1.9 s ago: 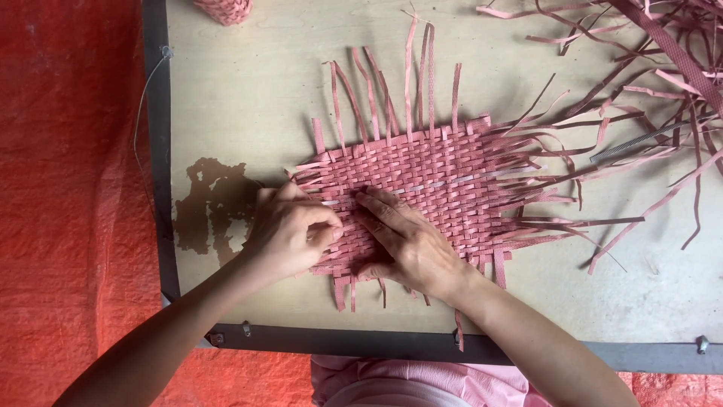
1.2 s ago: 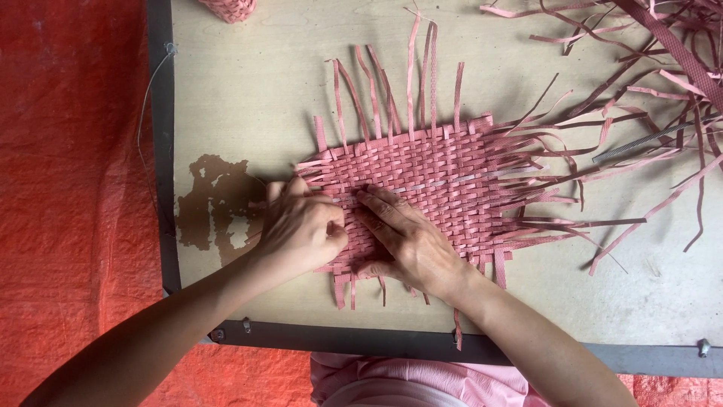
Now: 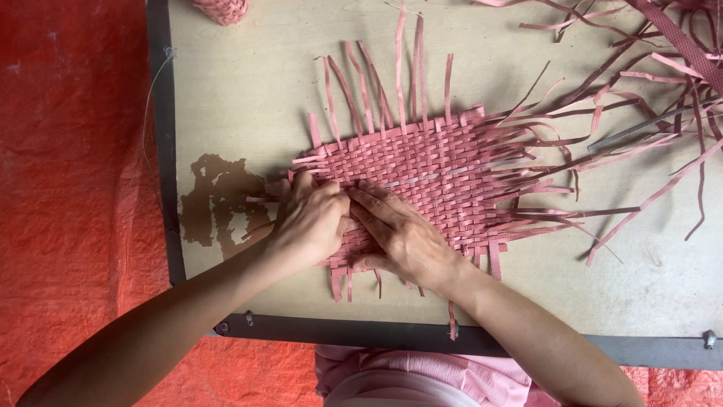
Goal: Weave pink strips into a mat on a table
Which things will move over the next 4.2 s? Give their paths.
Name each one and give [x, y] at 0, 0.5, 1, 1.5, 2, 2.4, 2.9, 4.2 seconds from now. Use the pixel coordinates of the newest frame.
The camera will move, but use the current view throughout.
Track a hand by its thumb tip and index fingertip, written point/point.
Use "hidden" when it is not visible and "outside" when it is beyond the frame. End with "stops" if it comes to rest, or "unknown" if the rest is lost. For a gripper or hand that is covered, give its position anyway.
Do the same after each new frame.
pink woven mat: [402, 191] [401, 195] [405, 195] [398, 197] [399, 196] [395, 200] [387, 201] [393, 198]
left hand: [342, 222]/[337, 220] [331, 224]/[329, 223] [351, 224]/[343, 211] [322, 225]/[325, 229] [333, 218]/[335, 222] [314, 234]/[324, 229] [292, 235]/[298, 230] [335, 271]/[319, 230]
right hand: [352, 273]/[351, 203] [347, 270]/[351, 199] [348, 271]/[352, 201] [342, 270]/[347, 202] [342, 271]/[353, 216] [357, 226]/[359, 219] [362, 221]/[357, 225] [361, 241]/[338, 230]

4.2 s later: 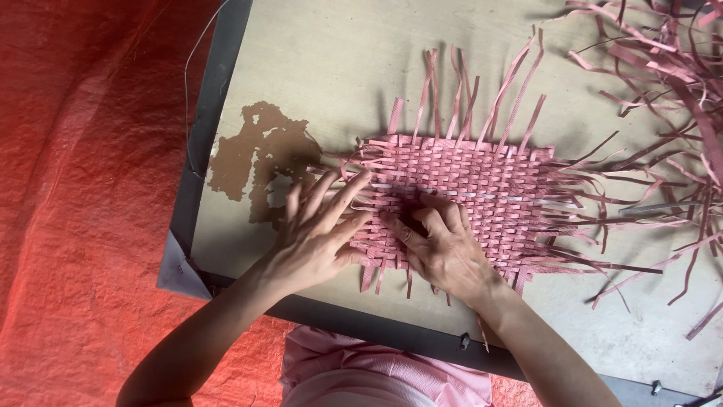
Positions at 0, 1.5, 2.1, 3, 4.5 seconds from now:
left hand: [373, 260]/[366, 216] [364, 255]/[364, 219] [355, 247]/[343, 234] [363, 255]/[362, 259] [364, 256]/[385, 250]
right hand: [408, 238]/[389, 221] [387, 265]/[390, 224] [378, 264]/[385, 219] [372, 264]/[382, 210] [388, 265]/[387, 222]

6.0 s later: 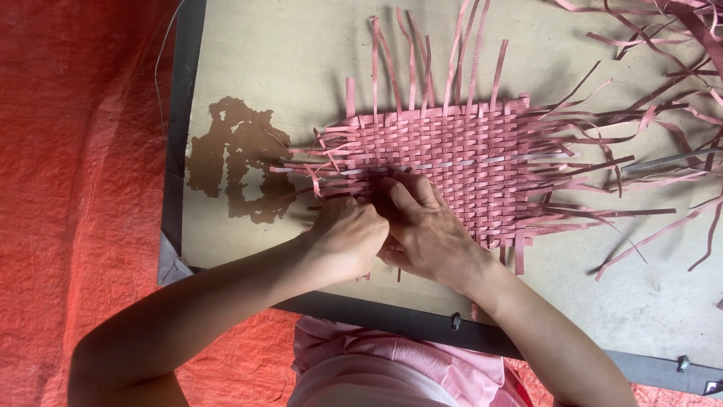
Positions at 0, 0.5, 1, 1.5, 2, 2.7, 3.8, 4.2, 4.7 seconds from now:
pink woven mat: [438, 181] [436, 179] [435, 176] [434, 173] stops
left hand: [369, 246]/[369, 243] [358, 240]/[350, 251] [353, 240]/[341, 250] [352, 241]/[348, 252] [358, 235]/[358, 237] [356, 243]/[360, 236] [363, 238]/[363, 234] [349, 251]/[367, 225] [354, 242]/[361, 236]
right hand: [381, 246]/[383, 218] [374, 251]/[377, 215] [368, 256]/[373, 208] [365, 254]/[369, 205] [364, 257]/[369, 202] [376, 252]/[370, 204] [370, 246]/[373, 229] [372, 248]/[377, 230] [372, 242]/[373, 226]

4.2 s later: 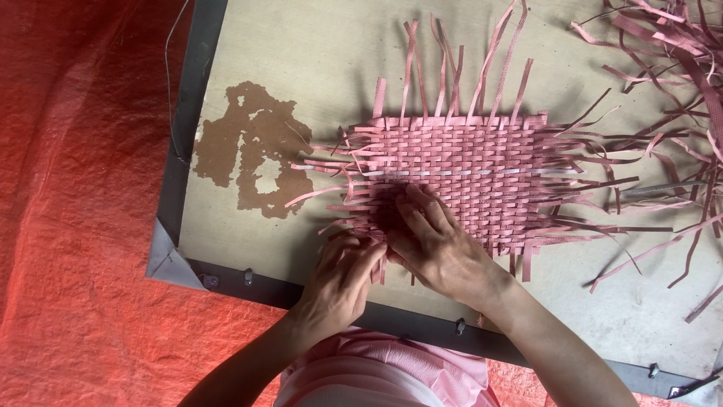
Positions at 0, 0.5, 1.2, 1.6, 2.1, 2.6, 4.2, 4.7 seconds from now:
pink woven mat: [452, 184] [456, 187] [458, 186] [458, 185] [463, 190] [466, 191] [534, 184] [461, 189]
left hand: [367, 262]/[390, 237] [371, 253]/[381, 248] [372, 253]/[380, 248] [376, 267]/[381, 255] [385, 258]/[390, 255] [389, 265]/[398, 258] [369, 68]/[365, 73] [393, 95]/[392, 94]
right hand: [386, 259]/[393, 242] [388, 254]/[390, 238] [392, 253]/[391, 235] [396, 257]/[390, 236] [403, 260]/[407, 248] [404, 265]/[412, 251] outside [543, 153]/[562, 101]

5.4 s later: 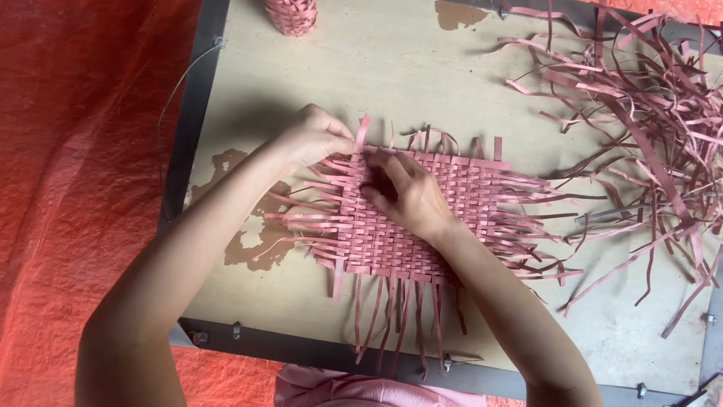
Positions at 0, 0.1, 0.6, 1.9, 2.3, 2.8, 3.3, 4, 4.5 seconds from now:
left hand: [359, 154]/[360, 152] [361, 157]/[364, 155] [353, 150]/[358, 156] [362, 163]/[353, 164] [363, 165]/[355, 166] [359, 173]/[354, 174] [362, 172]/[356, 173] [361, 171]/[357, 164] [365, 169]/[356, 163]
right hand: [365, 191]/[367, 162] [365, 190]/[366, 154] [366, 157]/[359, 142] [366, 138]/[368, 160] [371, 138]/[373, 162] [358, 167]/[355, 170] [372, 170]/[370, 169] [368, 171]/[365, 174] [376, 164]/[368, 169]

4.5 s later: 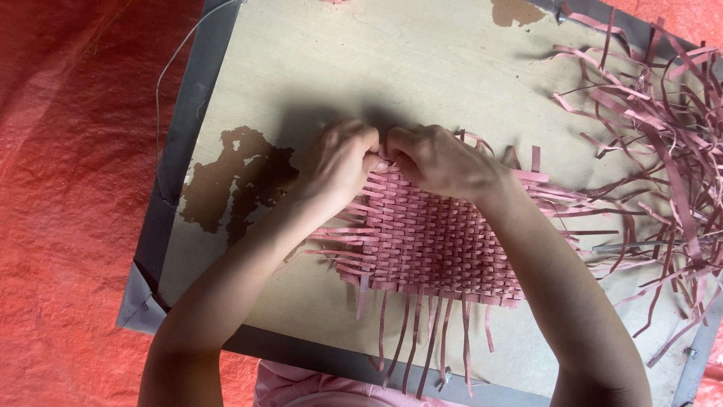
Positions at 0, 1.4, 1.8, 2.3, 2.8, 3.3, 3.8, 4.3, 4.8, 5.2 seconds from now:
pink woven mat: [447, 231] [453, 231] [450, 233] [451, 231] [451, 227] [450, 224] [448, 220] [451, 219] [451, 220] [463, 225]
left hand: [382, 160]/[373, 152] [392, 219]/[374, 159] [390, 217]/[374, 152] [392, 217]/[375, 153] [394, 215]/[373, 155] [392, 213]/[373, 154] [391, 211]/[374, 149] [393, 210]/[373, 145] [394, 211]/[374, 147] [401, 192]/[382, 133]
right hand: [399, 158]/[389, 163] [396, 159]/[385, 159] [407, 168]/[388, 156] [402, 162]/[394, 155] [402, 151]/[397, 144] [424, 132]/[413, 128] [413, 153]/[408, 146] [411, 158]/[406, 140] [401, 163]/[399, 145] [433, 161]/[429, 144]

